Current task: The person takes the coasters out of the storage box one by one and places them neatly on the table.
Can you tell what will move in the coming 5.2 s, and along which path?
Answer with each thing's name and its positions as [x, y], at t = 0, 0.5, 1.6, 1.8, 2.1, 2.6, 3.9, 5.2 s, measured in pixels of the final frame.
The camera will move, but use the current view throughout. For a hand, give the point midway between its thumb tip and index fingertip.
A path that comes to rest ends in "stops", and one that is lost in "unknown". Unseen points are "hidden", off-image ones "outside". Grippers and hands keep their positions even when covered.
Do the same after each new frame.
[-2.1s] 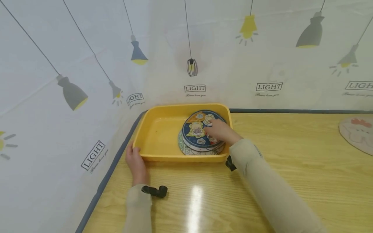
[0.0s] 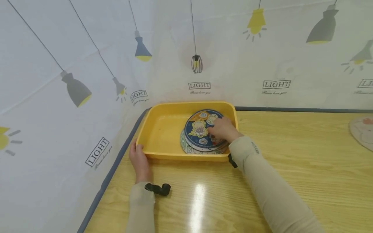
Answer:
right hand: [210, 129] [211, 119] [212, 115] [211, 116] [212, 116] [208, 119] [210, 123] [225, 122]

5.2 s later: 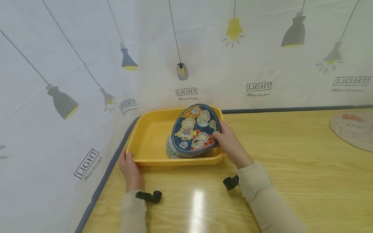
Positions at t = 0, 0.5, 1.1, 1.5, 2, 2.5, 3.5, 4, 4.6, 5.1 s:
dark blue cartoon coaster: [196, 129] [195, 131] [196, 131] [197, 130] [217, 121] [226, 118] [253, 110] [277, 107] [296, 112] [302, 118]
right hand: [211, 125] [209, 125] [212, 126] [216, 125] [232, 119] [241, 118] [266, 114] [285, 115] [301, 117] [308, 122]

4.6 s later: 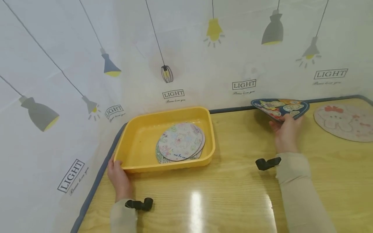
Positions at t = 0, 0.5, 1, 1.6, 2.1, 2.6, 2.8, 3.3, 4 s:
dark blue cartoon coaster: [280, 108] [287, 113] [290, 114] [289, 117] [290, 121] [291, 121] [292, 121] [293, 121] [289, 123]
right hand: [286, 112] [293, 117] [291, 116] [285, 123] [283, 122] [277, 121] [280, 122] [282, 121] [265, 118]

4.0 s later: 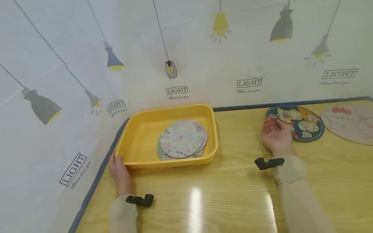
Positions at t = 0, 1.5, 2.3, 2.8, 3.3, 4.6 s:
right hand: [270, 118] [218, 116] [196, 131] [192, 136] [190, 142] [193, 150]

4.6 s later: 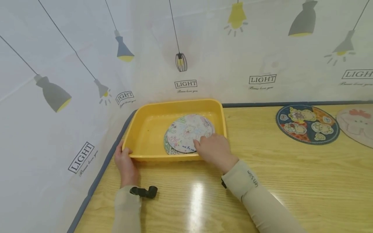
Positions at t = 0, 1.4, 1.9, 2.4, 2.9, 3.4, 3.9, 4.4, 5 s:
right hand: [201, 146] [194, 133] [195, 139] [194, 141] [199, 145] [198, 144] [195, 137] [197, 137] [199, 136]

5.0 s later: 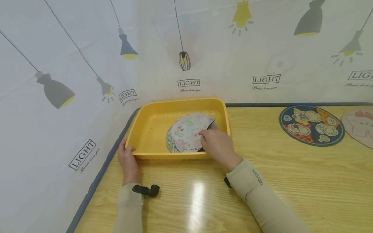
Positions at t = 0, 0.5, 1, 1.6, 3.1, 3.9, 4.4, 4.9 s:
right hand: [201, 135] [201, 134] [202, 129] [203, 127] [205, 126] stops

